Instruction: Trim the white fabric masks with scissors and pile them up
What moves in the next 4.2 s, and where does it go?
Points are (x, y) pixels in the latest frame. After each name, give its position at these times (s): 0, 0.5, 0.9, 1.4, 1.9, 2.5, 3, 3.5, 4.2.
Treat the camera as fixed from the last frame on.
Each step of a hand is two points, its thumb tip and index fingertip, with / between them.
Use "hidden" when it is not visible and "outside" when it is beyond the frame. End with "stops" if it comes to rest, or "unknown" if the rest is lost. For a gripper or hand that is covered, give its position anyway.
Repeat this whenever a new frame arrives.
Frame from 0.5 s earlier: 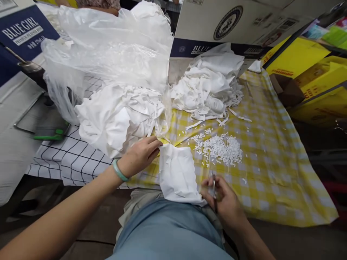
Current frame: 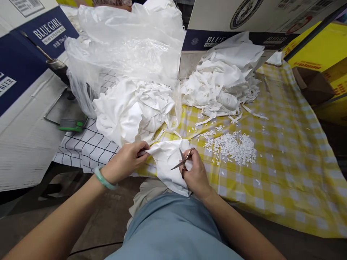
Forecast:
small metal scissors: (183, 162) (190, 145) (189, 138) (195, 144) (216, 158) (217, 160) (219, 161) (223, 151) (202, 134)
white fabric mask: (171, 165) (177, 164) (180, 164) (184, 169) (198, 157) (199, 152) (200, 151) (188, 155) (177, 151)
left hand: (150, 153)/(149, 154) (170, 164)/(164, 163) (174, 158)/(172, 163) (191, 146)/(195, 156) (212, 144)/(214, 153) (215, 146)/(217, 155) (220, 147)/(220, 156) (178, 137)/(174, 148) (193, 151)/(199, 163)
right hand: (181, 164)/(183, 157) (180, 143)/(187, 141) (179, 141)/(185, 135) (179, 151)/(181, 148) (206, 162)/(219, 166) (207, 163)/(219, 169) (210, 162)/(223, 172) (207, 153)/(216, 147) (193, 135)/(198, 136)

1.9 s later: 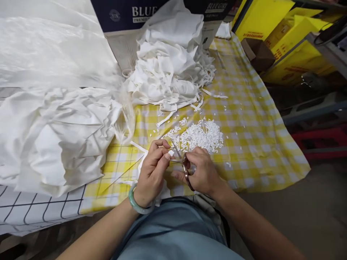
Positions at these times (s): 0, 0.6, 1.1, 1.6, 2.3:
small metal scissors: (182, 161) (185, 162) (188, 161) (188, 151) (156, 142)
white fabric mask: (153, 177) (156, 168) (157, 165) (141, 178) (128, 175)
left hand: (170, 152)/(174, 162) (174, 153)/(179, 161) (181, 151)/(183, 162) (122, 160)/(119, 176) (148, 168)/(162, 178)
right hand: (171, 172)/(187, 170) (175, 169)/(189, 171) (179, 166)/(194, 172) (171, 160)/(180, 148) (145, 147)/(152, 146)

